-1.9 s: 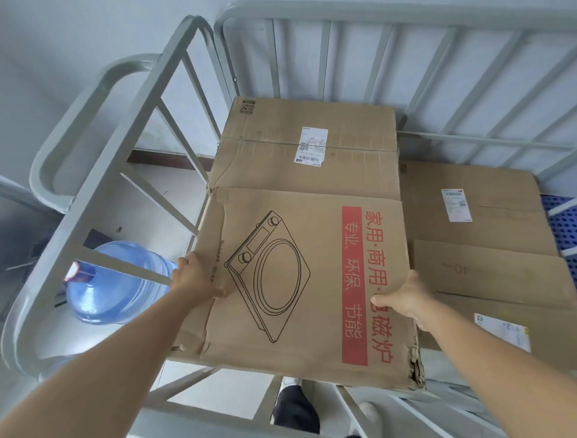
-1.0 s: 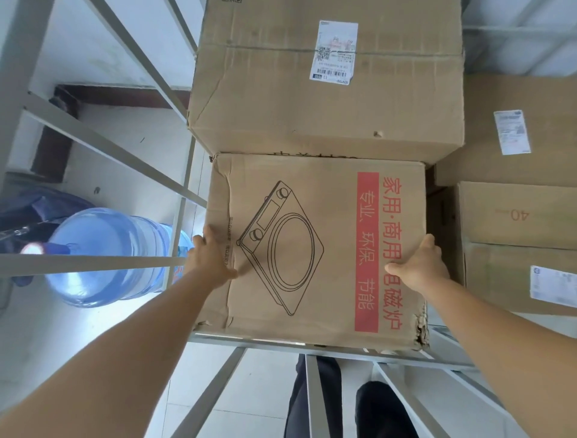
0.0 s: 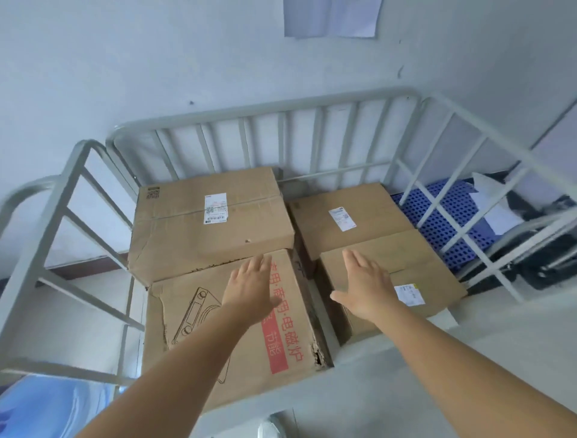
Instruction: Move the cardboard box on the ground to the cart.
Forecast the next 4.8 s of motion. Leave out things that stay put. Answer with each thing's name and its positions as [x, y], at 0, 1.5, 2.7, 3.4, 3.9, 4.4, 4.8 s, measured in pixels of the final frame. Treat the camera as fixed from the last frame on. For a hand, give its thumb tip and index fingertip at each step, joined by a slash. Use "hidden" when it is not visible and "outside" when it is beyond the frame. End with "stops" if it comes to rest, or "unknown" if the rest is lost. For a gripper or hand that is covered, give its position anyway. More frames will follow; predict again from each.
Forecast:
left hand: [283, 294]/[269, 247] outside unknown

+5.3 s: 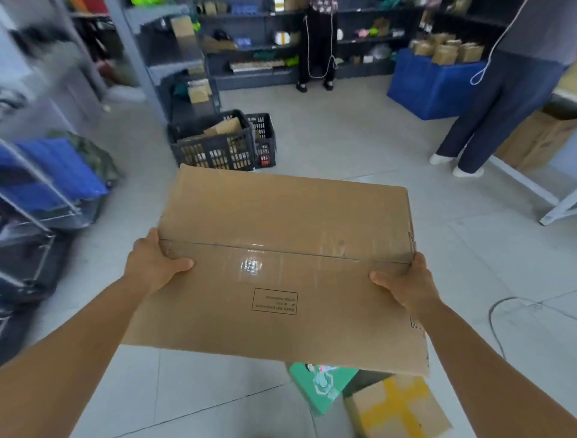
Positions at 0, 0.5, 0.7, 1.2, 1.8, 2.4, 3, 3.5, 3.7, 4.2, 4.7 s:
large cardboard box with rectangular stamp: [284, 266] [95, 283] outside hidden hidden hidden hidden outside outside outside outside
left hand: [194, 263]/[160, 233] outside outside unknown
right hand: [368, 272]/[405, 257] [194, 237]/[244, 200] [85, 254]/[137, 212] outside unknown

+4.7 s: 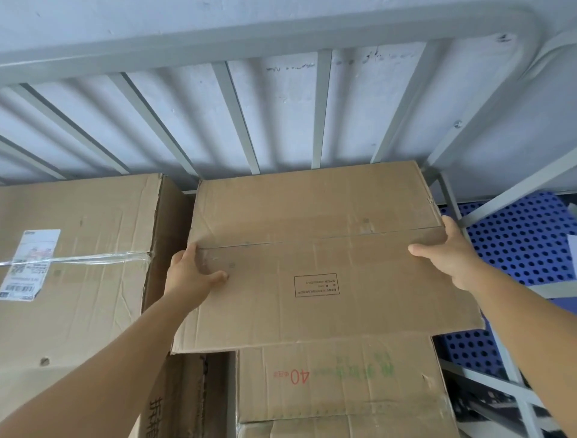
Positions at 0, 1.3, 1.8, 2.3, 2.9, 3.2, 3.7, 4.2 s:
left hand: [227, 273]/[198, 241] outside/[340, 395] unknown
right hand: [409, 248]/[443, 216] outside unknown

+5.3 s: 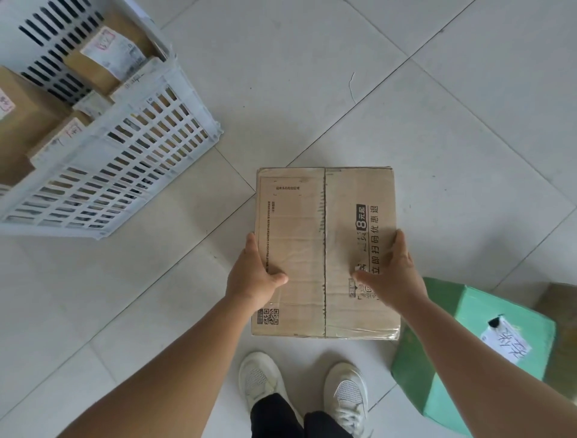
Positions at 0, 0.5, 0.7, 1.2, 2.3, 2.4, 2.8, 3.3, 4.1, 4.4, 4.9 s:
small cardboard box with QR code: [325, 252] [306, 240] [186, 275] hidden hidden hidden hidden hidden hidden hidden hidden
left hand: [286, 275]/[264, 244] [210, 319]/[142, 238] unknown
right hand: [350, 275]/[392, 233] [383, 282]/[453, 167] [365, 385]/[514, 56] unknown

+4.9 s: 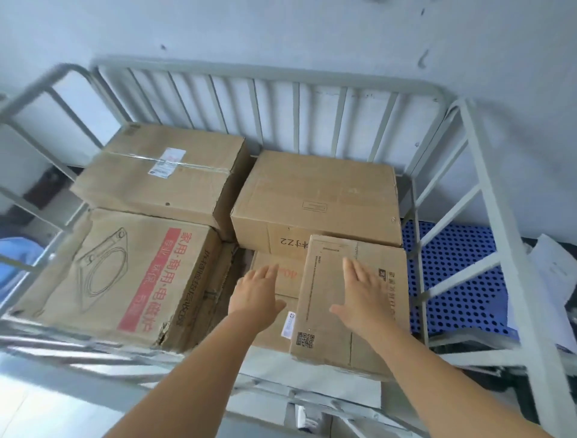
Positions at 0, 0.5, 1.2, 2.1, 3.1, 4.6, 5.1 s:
left hand: [286, 296]/[276, 256] [28, 405]/outside unknown
right hand: [328, 302]/[349, 250] [93, 380]/[94, 284] outside unknown

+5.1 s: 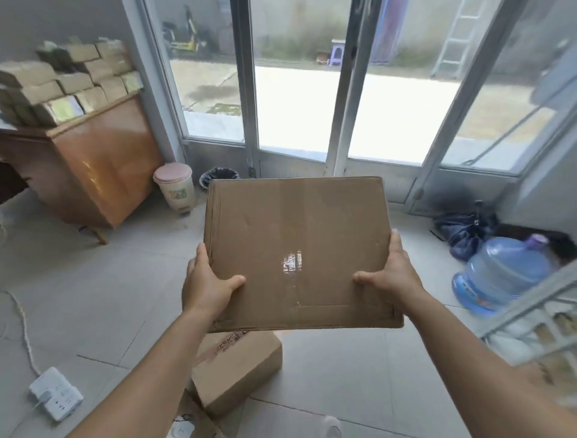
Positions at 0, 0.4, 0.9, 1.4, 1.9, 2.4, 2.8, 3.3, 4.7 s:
plain taped cardboard box: [300, 253] [476, 228] outside hidden outside outside outside outside outside
left hand: [244, 274]/[204, 241] [394, 234]/[349, 182] outside outside outside outside outside outside outside
right hand: [353, 273]/[387, 229] [556, 279]/outside outside unknown

